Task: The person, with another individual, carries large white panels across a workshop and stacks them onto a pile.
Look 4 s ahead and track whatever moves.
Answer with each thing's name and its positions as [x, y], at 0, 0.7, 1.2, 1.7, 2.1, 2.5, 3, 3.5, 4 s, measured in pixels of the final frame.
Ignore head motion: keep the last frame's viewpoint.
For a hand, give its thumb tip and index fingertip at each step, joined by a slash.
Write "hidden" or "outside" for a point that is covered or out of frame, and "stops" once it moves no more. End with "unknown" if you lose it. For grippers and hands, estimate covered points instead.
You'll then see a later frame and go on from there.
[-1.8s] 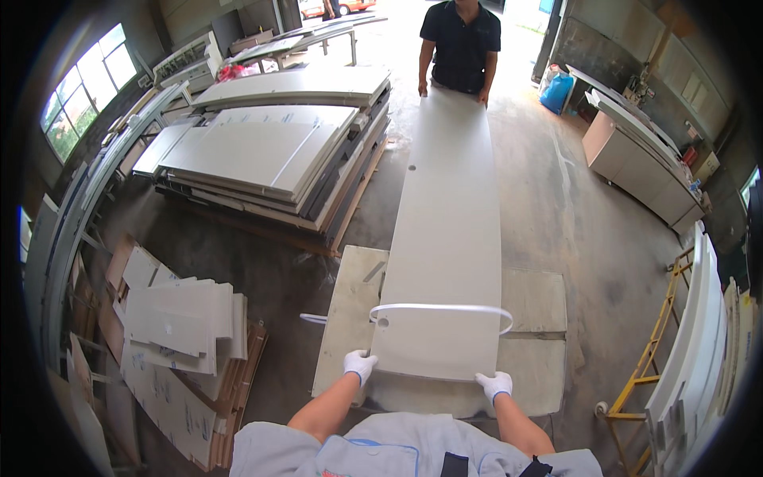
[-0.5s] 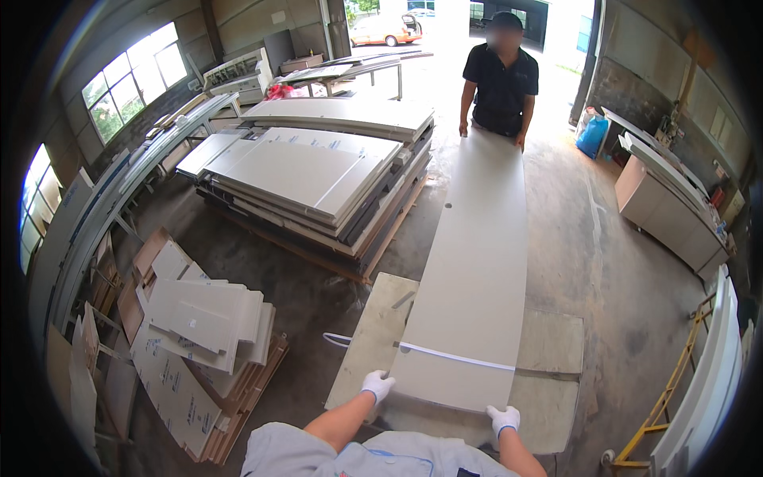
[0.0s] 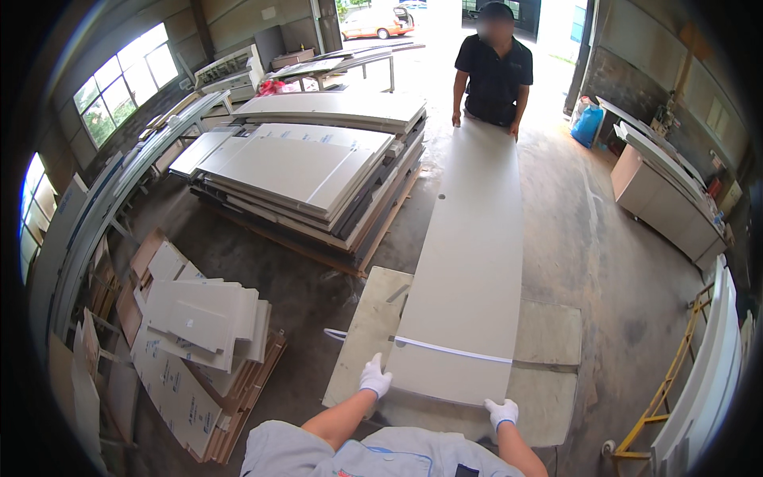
long white panel with hinge holes: [471, 241] [482, 246] [493, 311] [461, 416] outside outside outside outside outside
left hand: [391, 373]/[380, 360] [422, 374]/[402, 379] [418, 455]/[405, 454] outside outside outside outside stops
right hand: [486, 404]/[496, 404] [499, 409]/[509, 410] [509, 460]/[507, 465] outside outside outside outside outside outside

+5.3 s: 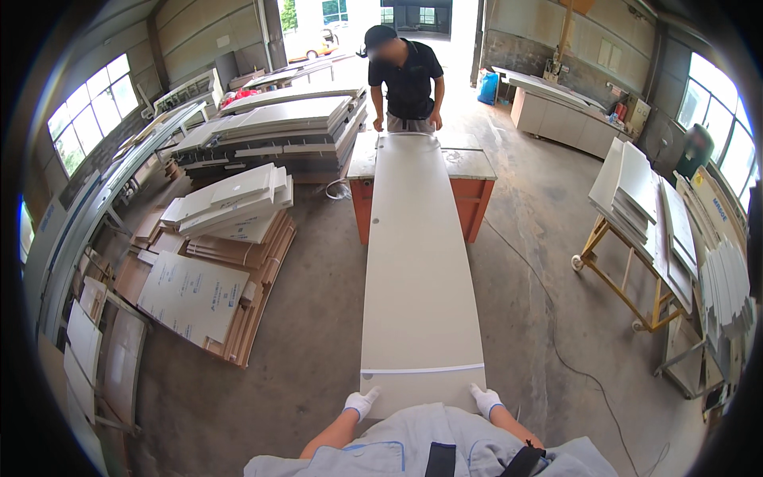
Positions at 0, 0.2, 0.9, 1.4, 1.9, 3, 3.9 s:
long white panel with hinge holes: [416, 238] [419, 239] [419, 238] [419, 240] [418, 247] [399, 165] [345, 102]
left hand: [380, 391]/[367, 399] [380, 391]/[368, 399] [379, 392]/[369, 399] [380, 392]/[366, 400] [380, 399]/[367, 406] [344, 277]/[349, 283] [299, 155]/[300, 159]
right hand: [473, 386]/[480, 394] [473, 387]/[481, 394] [472, 387]/[483, 395] [471, 389]/[482, 396] [467, 399]/[477, 406] [457, 271]/[458, 290] [352, 152]/[355, 163]

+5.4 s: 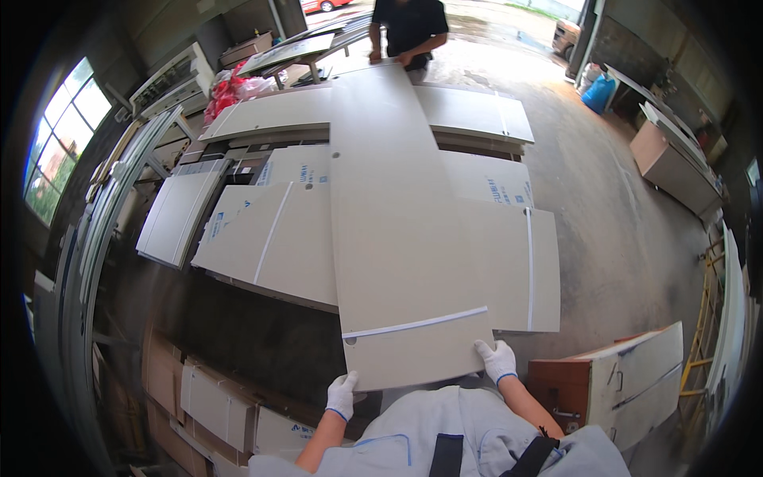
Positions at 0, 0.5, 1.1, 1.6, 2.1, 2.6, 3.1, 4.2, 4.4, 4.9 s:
long white panel with hinge holes: [391, 197] [452, 193] [480, 150] [452, 133] [449, 130] [441, 130] [442, 134] [526, 184] stops
orange strapping machine with metal top: [608, 388] [608, 388] [608, 388] hidden hidden hidden hidden [636, 395] [640, 392] [642, 389]
left hand: [354, 373]/[358, 375] [430, 360]/[424, 372] [533, 273]/[533, 287] [520, 240]/[507, 240] [489, 311]/[468, 318] [492, 310]/[471, 318] [494, 316]/[474, 320] [682, 257]/[686, 240] [711, 184]/[709, 167] [560, 358]/[549, 362]
right hand: [477, 345]/[490, 349] [522, 307]/[539, 286] [538, 228]/[547, 231] [523, 180]/[521, 185] [519, 185]/[519, 189] [517, 189]/[519, 195] [514, 193]/[518, 199] [591, 414]/[604, 417] [592, 413]/[605, 414] [593, 429]/[598, 431]

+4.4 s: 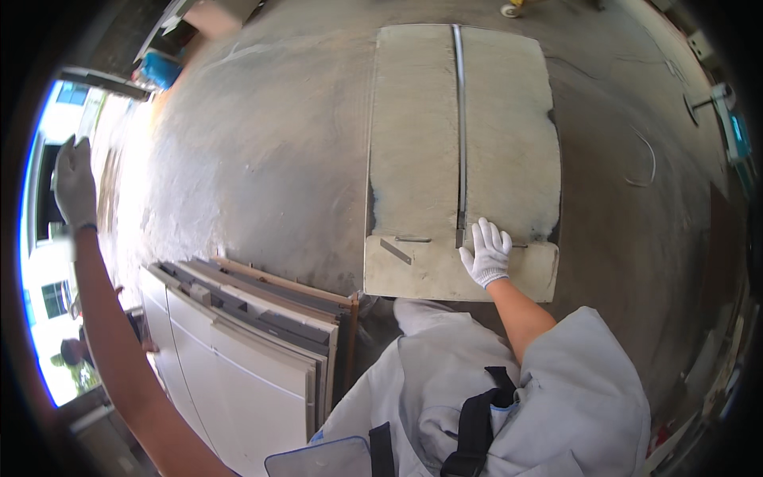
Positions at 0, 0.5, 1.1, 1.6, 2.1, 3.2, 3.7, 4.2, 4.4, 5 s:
orange strapping machine with metal top: [463, 165] [459, 160] [422, 138] [381, 122] [376, 127] [393, 81] stops
left hand: [83, 142]/[74, 138] [371, 292]/[375, 299] [369, 257]/[375, 264] [366, 242]/[365, 246] [325, 258]/[329, 273] [536, 5]/[532, 9] outside outside outside outside
right hand: [464, 252]/[477, 227] [489, 256]/[501, 238] [472, 232]/[487, 238] [399, 204]/[411, 196] [550, 246]/[554, 253] [636, 142]/[636, 152] outside outside outside outside

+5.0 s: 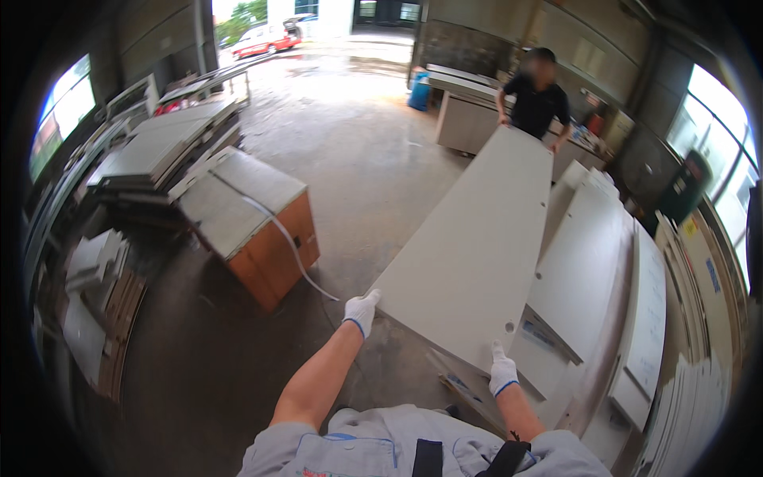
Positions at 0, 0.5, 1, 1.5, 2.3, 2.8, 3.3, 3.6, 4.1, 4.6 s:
long white panel with hinge holes: [483, 233] [378, 216] [306, 191] [262, 179] [258, 154] [245, 145] [223, 131] [223, 131] [223, 131] [238, 138]
white plastic strap: [284, 233] [284, 233] [284, 233] [284, 233] [284, 233] [268, 238] [178, 152] [179, 147] [194, 157] [189, 162]
left hand: [378, 291]/[378, 299] [272, 275]/[273, 284] [219, 254]/[222, 262] [172, 239]/[174, 244] [193, 221]/[194, 229] [183, 205]/[183, 210] [182, 176]/[183, 174] [177, 165]/[177, 166] [199, 173]/[202, 172] [199, 194]/[199, 193]
right hand: [496, 344]/[488, 357] [355, 318]/[356, 338] [263, 284]/[269, 294] [220, 253]/[228, 261] [225, 229]/[230, 239] [306, 251]/[313, 260] [207, 168]/[209, 162] [227, 168]/[235, 161] [242, 186]/[250, 183] [236, 234]/[245, 242]

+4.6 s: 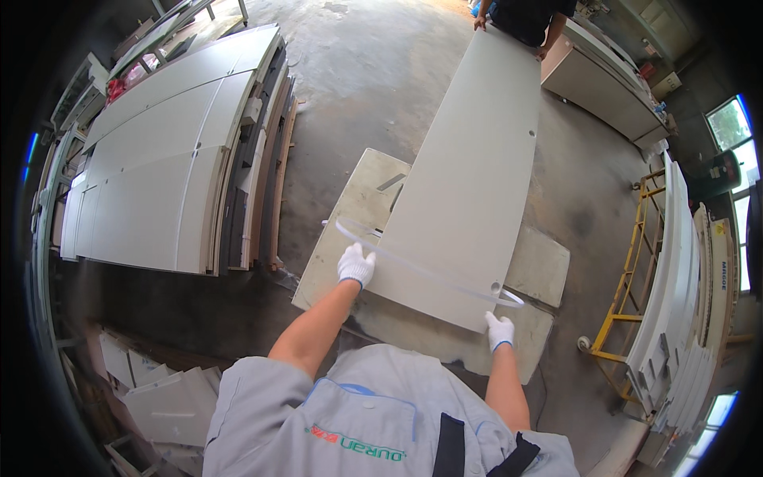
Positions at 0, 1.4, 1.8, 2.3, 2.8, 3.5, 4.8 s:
long white panel with hinge holes: [475, 161] [466, 158] [470, 156] [474, 158] [480, 182] [415, 366] outside
white plastic strap: [427, 267] [427, 267] [427, 267] [441, 262] [453, 310] [375, 459] outside
left hand: [373, 256]/[360, 246] [370, 283]/[360, 274] [371, 282]/[360, 273] [382, 267]/[372, 271] [399, 299]/[374, 303] [350, 413]/[338, 405] outside
right hand: [489, 315]/[498, 318] [474, 314]/[480, 317] [474, 314]/[480, 315] [476, 311]/[479, 312] [482, 326]/[484, 334] [436, 423]/[445, 422] outside

